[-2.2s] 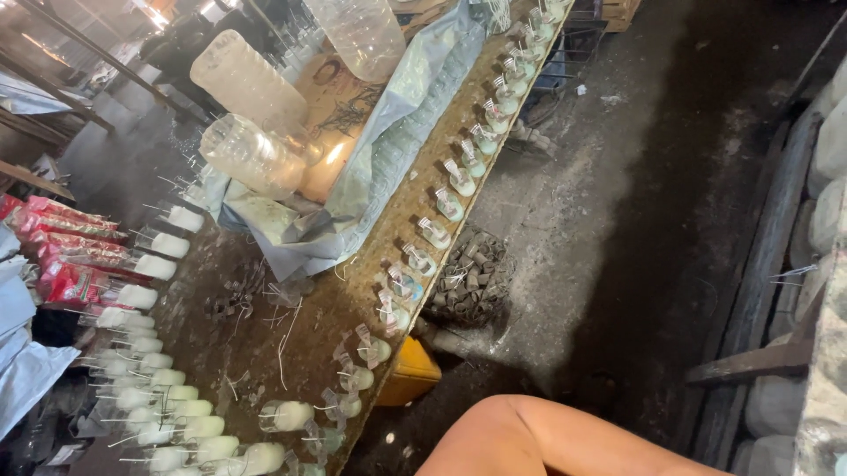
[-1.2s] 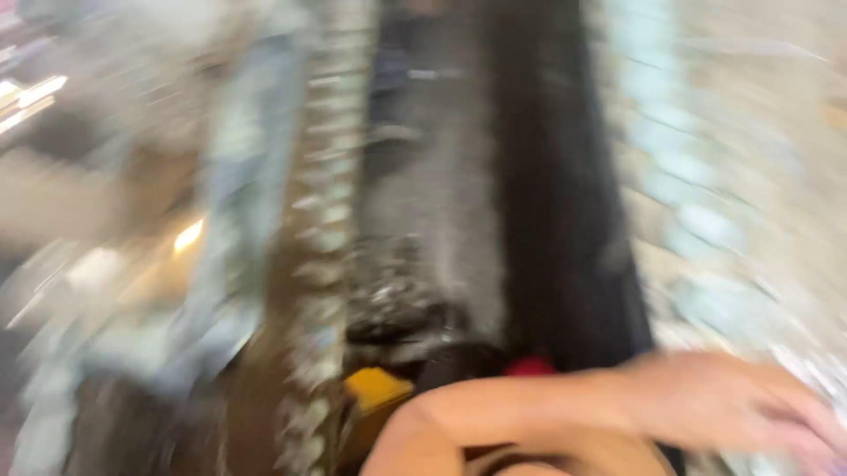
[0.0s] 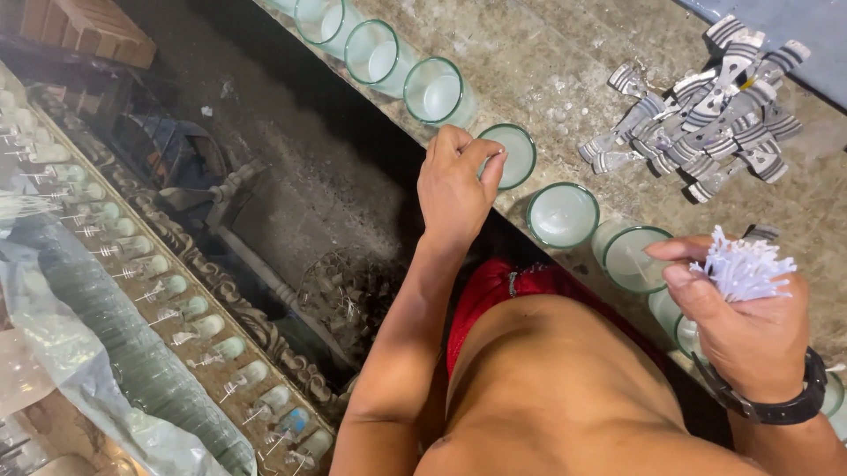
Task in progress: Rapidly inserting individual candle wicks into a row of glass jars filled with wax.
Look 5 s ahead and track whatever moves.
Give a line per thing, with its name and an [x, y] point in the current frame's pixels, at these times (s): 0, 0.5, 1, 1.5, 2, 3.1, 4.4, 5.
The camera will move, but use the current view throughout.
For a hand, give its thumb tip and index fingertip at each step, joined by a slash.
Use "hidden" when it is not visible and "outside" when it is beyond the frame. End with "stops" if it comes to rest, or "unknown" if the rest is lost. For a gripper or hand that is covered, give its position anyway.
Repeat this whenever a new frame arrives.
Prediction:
bundle of white wicks: [742, 268] [748, 269] [756, 271] [744, 270] [670, 252] [616, 264] [625, 228] [617, 222]
single white wick: hidden hidden hidden hidden hidden [539, 250] [413, 94] [423, 90]
left hand: [499, 155]/[495, 151] [505, 151]/[499, 149] [513, 147]/[501, 125] [512, 139]/[508, 133] [506, 164]/[496, 143] [497, 241]/[498, 244] [397, 90]/[398, 90] [407, 85]/[406, 90]
right hand: [673, 266]/[668, 262] [679, 266]/[672, 270] [685, 269]/[699, 313] [678, 271]/[671, 266] [641, 278]/[622, 247] [595, 288]/[576, 285] [577, 243]/[570, 229] [569, 238]/[561, 224]

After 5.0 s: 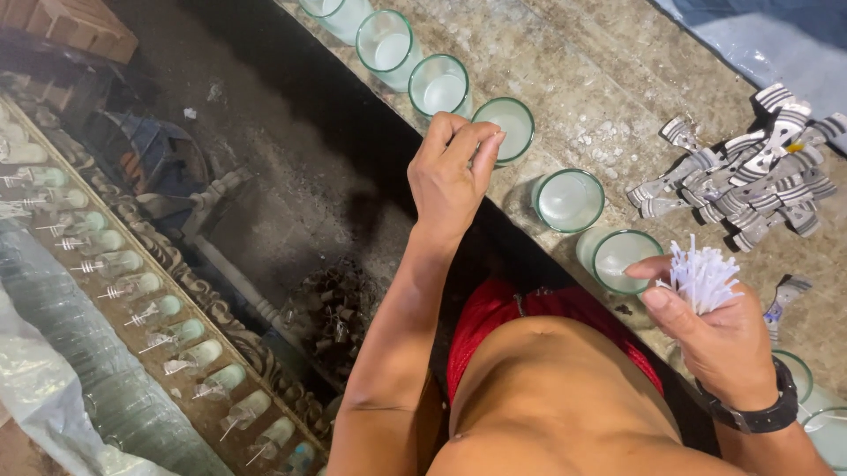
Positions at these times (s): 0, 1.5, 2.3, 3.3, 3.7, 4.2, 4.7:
bundle of white wicks: [701, 278] [542, 256] [558, 166] [615, 79] [583, 83] [520, 105] [528, 98]
single white wick: hidden hidden [377, 115] [424, 66] [427, 64] [435, 83] [435, 83]
left hand: [495, 129]/[494, 134] [474, 236]/[475, 217] [327, 100]/[335, 110] [409, 57]/[413, 62] [415, 56]/[417, 64] [446, 45]/[435, 29] outside/[398, 12]
right hand: [652, 290]/[635, 274] [520, 279]/[512, 267] [511, 181]/[505, 179] [564, 92]/[561, 99] [541, 103]/[536, 103] [500, 122]/[509, 124] [498, 115]/[492, 121]

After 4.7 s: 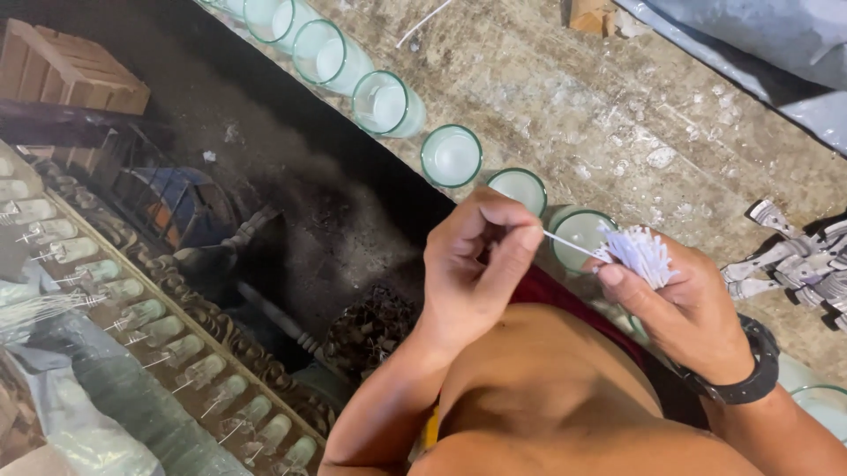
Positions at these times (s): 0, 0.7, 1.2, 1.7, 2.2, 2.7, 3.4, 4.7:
bundle of white wicks: [638, 255] [660, 223] [649, 219] [623, 220] [564, 235] [511, 245] [447, 261] [506, 111]
single white wick: [569, 243] [428, 175] [442, 160] [447, 159] stops
single white wick: hidden hidden hidden hidden hidden hidden [360, 298] [347, 98]
left hand: [532, 230]/[527, 238] [414, 171]/[419, 177] [428, 159]/[431, 161] [436, 160]/[434, 159] [520, 247]/[508, 239] [439, 254]/[438, 235] [310, 260]/[310, 272] [331, 90]/[331, 94]
right hand: [607, 274]/[594, 271] [617, 233]/[610, 234] [607, 228]/[600, 232] [594, 236]/[591, 218] [537, 257]/[553, 281] [492, 264]/[503, 261] [418, 284]/[419, 265] [459, 122]/[463, 142]

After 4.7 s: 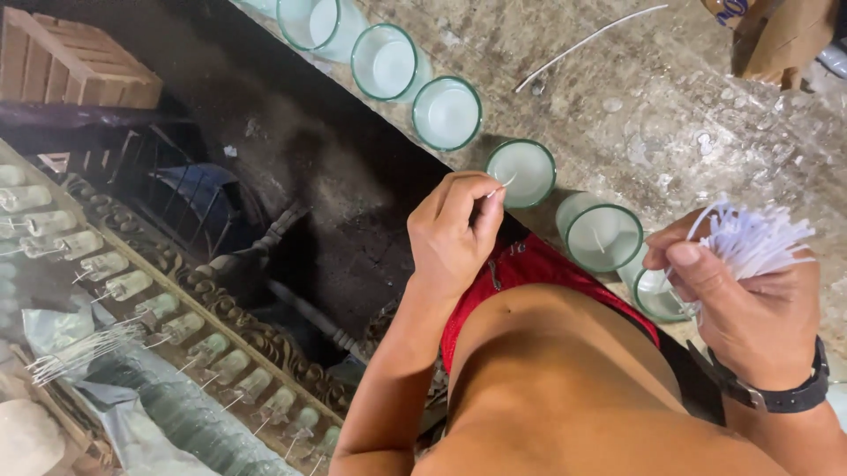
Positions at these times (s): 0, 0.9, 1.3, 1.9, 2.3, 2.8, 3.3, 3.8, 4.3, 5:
bundle of white wicks: [752, 242] [665, 240] [612, 253] [594, 254] [658, 187] [632, 176] [592, 177] [544, 191] [612, 180] [563, 190]
single white wick: hidden hidden [560, 258] [459, 201] [414, 124] [428, 122] [438, 115] stops
single white wick: hidden hidden hidden hidden hidden hidden hidden hidden [450, 193] [370, 144]
left hand: [494, 184]/[496, 190] [531, 205]/[520, 186] [543, 246]/[544, 246] [410, 182]/[411, 188] [402, 126]/[408, 127] [420, 122]/[425, 125] [438, 131]/[433, 114] [525, 202]/[523, 210] [394, 166]/[389, 184] [349, 139]/[353, 142]
right hand: [679, 245]/[666, 256] [616, 251]/[607, 268] [569, 272]/[590, 286] [555, 267]/[553, 256] [606, 202]/[602, 223] [592, 197]/[586, 188] [570, 197]/[561, 174] [531, 222]/[538, 184] [565, 209]/[554, 195] [519, 210]/[515, 199]

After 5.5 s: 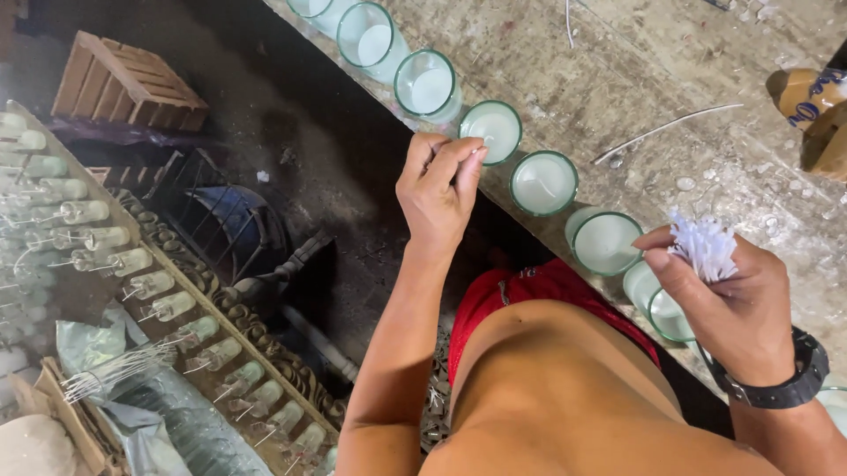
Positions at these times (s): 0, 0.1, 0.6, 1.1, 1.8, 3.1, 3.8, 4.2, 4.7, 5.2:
bundle of white wicks: [703, 247] [702, 247] [704, 246] [698, 242] [579, 252] [584, 112] [571, 75] [543, 84] [517, 93] [479, 105]
single white wick: hidden hidden hidden hidden hidden [375, 86] [400, 76] [405, 75] [417, 80] [417, 80]
left hand: [479, 147]/[480, 144] [479, 145]/[480, 140] [482, 144]/[482, 142] [487, 132]/[482, 133] [533, 256]/[521, 243] [360, 92]/[361, 88] [391, 81]/[393, 84] [397, 78]/[398, 84] [407, 69]/[401, 61] [436, 60]/[436, 73]
right hand: [655, 254]/[648, 251] [655, 253]/[647, 250] [654, 253]/[649, 248] [651, 252]/[645, 248] [562, 276]/[567, 266] [544, 121]/[544, 153] [536, 88]/[543, 116] [509, 94]/[511, 121] [490, 112]/[502, 103] [455, 125]/[476, 108]

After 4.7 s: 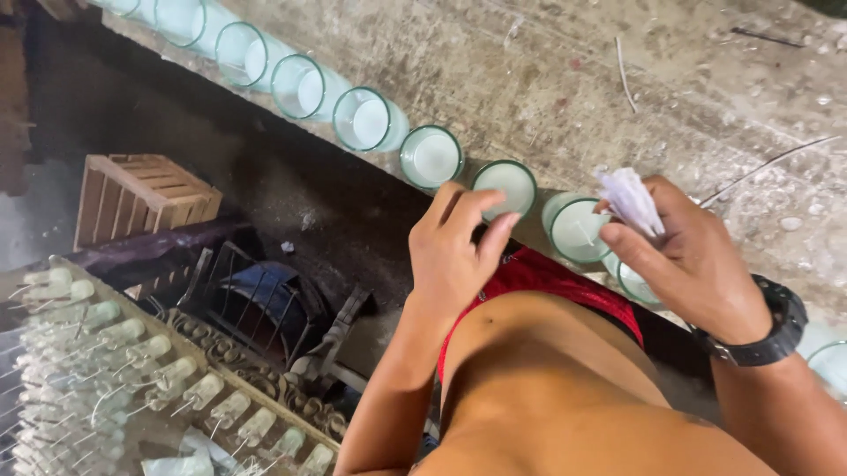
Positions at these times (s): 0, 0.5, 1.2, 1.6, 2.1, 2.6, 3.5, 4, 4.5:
bundle of white wicks: [630, 202] [593, 224] [618, 203] [620, 172] [740, 119] [706, 134] [580, 194] [616, 163] [596, 156]
single white wick: hidden hidden [556, 216] [529, 193] [421, 158] stops
single white wick: hidden hidden hidden hidden hidden hidden [452, 194] [335, 135] [343, 129]
left hand: [516, 211]/[506, 202] [592, 238]/[595, 250] [538, 201]/[531, 201] [517, 181]/[511, 184] [409, 163]/[412, 164] [418, 157]/[418, 161] [433, 186]/[431, 188] [331, 141]/[331, 133] [339, 131]/[342, 127]
right hand: [608, 230]/[607, 208] [576, 254]/[582, 221] [585, 241]/[575, 227] [577, 199]/[571, 207] [688, 127]/[689, 138] [643, 158]/[646, 156] [539, 221]/[544, 216] [558, 183]/[559, 196] [544, 177]/[549, 186]

